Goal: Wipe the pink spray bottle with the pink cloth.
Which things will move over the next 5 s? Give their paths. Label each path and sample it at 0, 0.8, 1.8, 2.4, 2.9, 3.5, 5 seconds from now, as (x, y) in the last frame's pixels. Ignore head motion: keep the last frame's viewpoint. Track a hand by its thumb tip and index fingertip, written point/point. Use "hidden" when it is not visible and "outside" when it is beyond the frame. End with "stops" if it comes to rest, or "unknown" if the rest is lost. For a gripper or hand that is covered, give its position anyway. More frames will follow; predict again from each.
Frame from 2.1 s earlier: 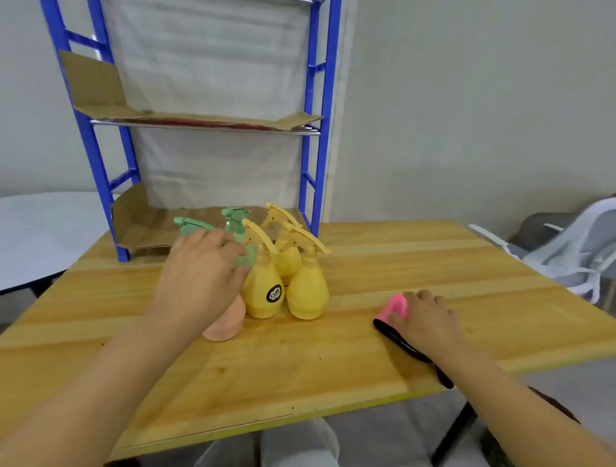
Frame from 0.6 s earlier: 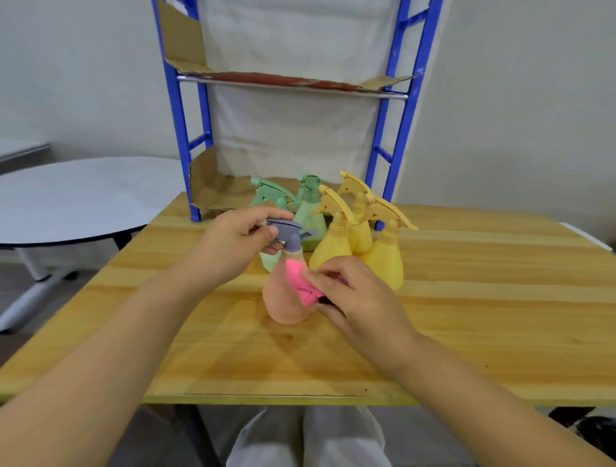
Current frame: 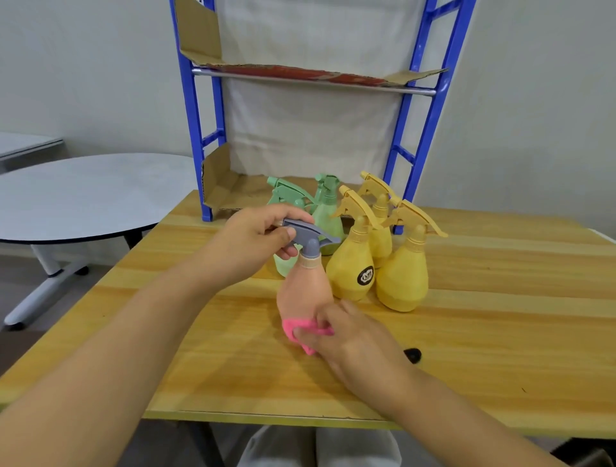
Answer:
pink spray bottle: (305, 287) (304, 286) (297, 287) (296, 285) (285, 276) (284, 283) (269, 289)
pink cloth with black trim: (304, 332) (316, 241) (306, 279) (312, 268) (292, 307) (285, 329) (274, 294)
left hand: (290, 229)/(318, 220) (298, 209)/(317, 222) (294, 209)/(311, 227) (322, 233)/(283, 186) (292, 232)/(300, 234) (283, 226)/(296, 232) (277, 240)/(295, 234)
right hand: (314, 348)/(295, 332) (328, 250)/(315, 233) (320, 289)/(297, 271) (314, 281)/(302, 270) (308, 319)/(285, 307) (296, 347)/(276, 330) (288, 316)/(260, 298)

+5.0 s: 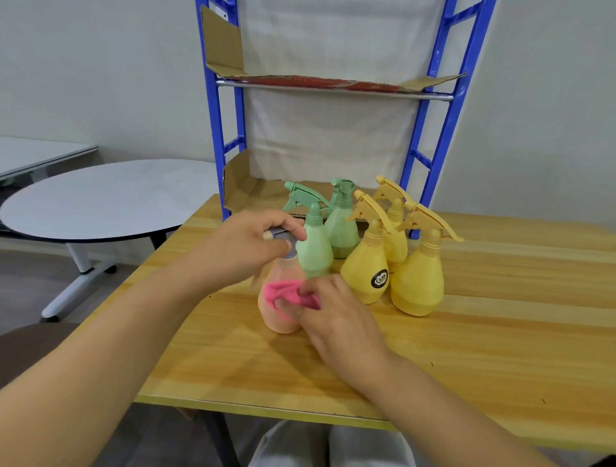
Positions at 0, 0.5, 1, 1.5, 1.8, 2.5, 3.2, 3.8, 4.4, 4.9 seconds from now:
pink spray bottle: (283, 289) (246, 282) (232, 289) (238, 292) (233, 294) (251, 305) (245, 300) (252, 282) (245, 272) (238, 289)
pink cloth with black trim: (288, 295) (283, 315) (259, 294) (276, 274) (259, 294) (264, 275) (286, 293) (289, 287) (297, 284) (279, 280)
left hand: (291, 243)/(309, 237) (217, 247)/(233, 227) (195, 276)/(204, 270) (201, 271)/(209, 256) (203, 277)/(212, 260) (209, 288)/(236, 271) (210, 282)/(220, 260) (180, 290)/(225, 259) (221, 257)/(214, 266) (209, 253)/(206, 254)
right hand: (301, 317)/(274, 298) (298, 329)/(273, 315) (265, 308)/(249, 293) (290, 276)/(264, 260) (273, 307)/(248, 292) (280, 284)/(251, 272) (299, 312)/(276, 278) (297, 300)/(280, 271) (303, 290)/(288, 264) (286, 292)/(271, 261)

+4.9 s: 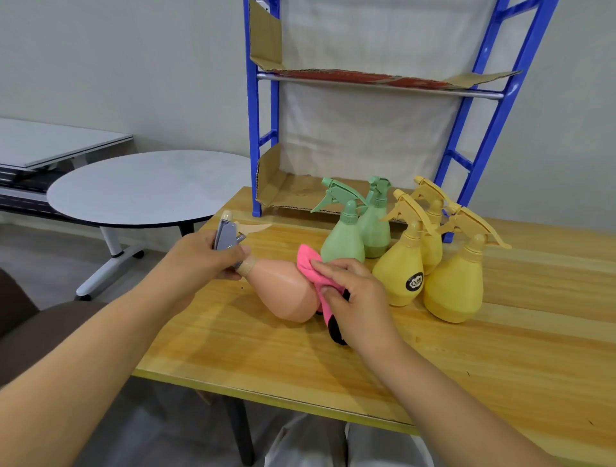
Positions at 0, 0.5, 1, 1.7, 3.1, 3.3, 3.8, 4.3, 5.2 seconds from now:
pink spray bottle: (275, 283) (271, 287) (270, 264) (277, 262) (271, 283) (275, 285) (276, 292) (305, 295) (300, 285)
pink cloth with black trim: (317, 276) (309, 279) (306, 299) (335, 293) (347, 292) (340, 291) (320, 291) (327, 279) (303, 263)
left hand: (249, 246)/(245, 246) (253, 258)/(242, 260) (242, 254)/(241, 265) (246, 253)/(247, 263) (285, 238)/(263, 239) (298, 232)/(276, 241) (264, 219)/(306, 203) (311, 230)/(313, 225) (308, 220)/(291, 232)
right hand: (322, 289)/(309, 258) (319, 293)/(305, 266) (311, 311)/(295, 292) (336, 284)/(333, 248) (349, 302)/(331, 278) (343, 303)/(324, 276) (325, 305)/(307, 281) (341, 292)/(318, 276) (326, 302)/(296, 266)

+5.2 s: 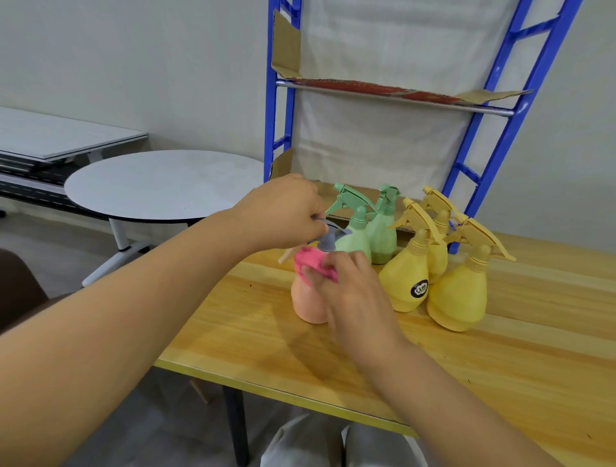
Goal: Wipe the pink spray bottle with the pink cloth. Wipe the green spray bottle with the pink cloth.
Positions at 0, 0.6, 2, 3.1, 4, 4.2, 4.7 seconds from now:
pink spray bottle: (310, 284) (267, 248) (231, 210) stops
pink cloth with black trim: (313, 263) (304, 286) (358, 288) (333, 331) (351, 283) (350, 303) (357, 297)
green spray bottle: (354, 239) (354, 239) (351, 241) (351, 287) (351, 294) (349, 289) (343, 293)
left hand: (321, 222)/(304, 233) (269, 186)/(266, 194) (347, 194)/(344, 197) (344, 222)/(369, 223) (344, 224)/(371, 234) (350, 229)/(373, 240) (377, 252)/(372, 215)
right hand: (333, 302)/(307, 266) (332, 328)/(294, 290) (373, 311)/(364, 279) (349, 348)/(330, 330) (369, 288)/(350, 274) (366, 312)/(347, 295) (374, 304)/(355, 288)

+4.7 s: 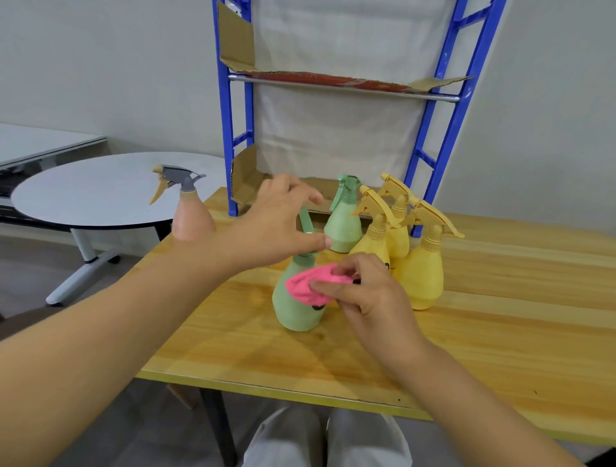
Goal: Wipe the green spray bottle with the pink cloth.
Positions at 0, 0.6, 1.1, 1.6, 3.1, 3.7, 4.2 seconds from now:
pink cloth with black trim: (315, 285) (287, 321) (284, 288) (283, 256) (319, 233) (311, 248) (294, 273)
green spray bottle: (299, 282) (287, 273) (284, 273) (281, 277) (277, 275) (276, 275) (277, 281)
left hand: (331, 240)/(326, 203) (306, 232)/(290, 229) (292, 234)/(293, 230) (288, 229)/(288, 230) (279, 223)/(283, 235) (272, 211)/(287, 208) (269, 222)/(286, 221)
right hand: (332, 290)/(311, 276) (298, 332)/(284, 322) (300, 291)/(279, 280) (296, 264)/(284, 250) (331, 246)/(320, 225) (330, 268)/(316, 241) (310, 288)/(292, 263)

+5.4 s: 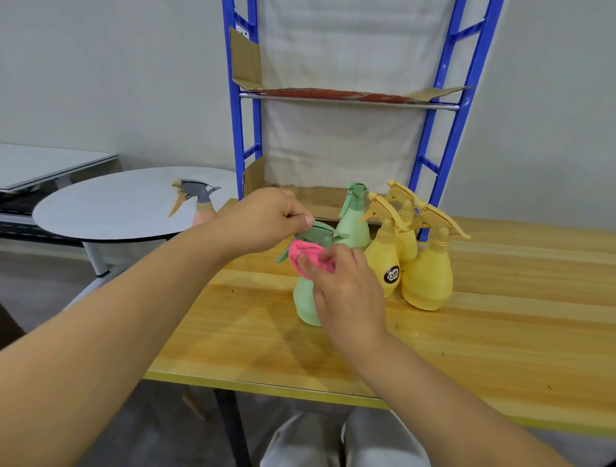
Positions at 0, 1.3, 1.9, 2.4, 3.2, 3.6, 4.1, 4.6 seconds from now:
pink cloth with black trim: (309, 258) (288, 315) (314, 293) (313, 291) (278, 297) (291, 282) (309, 285) (310, 269)
green spray bottle: (310, 281) (265, 280) (268, 294) (270, 287) (249, 287) (251, 285) (255, 291) (256, 272)
left hand: (310, 216)/(296, 228) (230, 263)/(227, 273) (233, 267)/(240, 267) (242, 256)/(256, 239) (211, 266)/(226, 241) (211, 276)/(223, 252) (220, 273)/(225, 255) (219, 267)/(226, 261)
right hand: (324, 280)/(303, 253) (299, 320)/(279, 314) (310, 285)/(290, 273) (317, 284)/(302, 261) (282, 305)/(269, 278) (296, 274)/(282, 252) (315, 275)/(300, 254) (311, 261)/(304, 230)

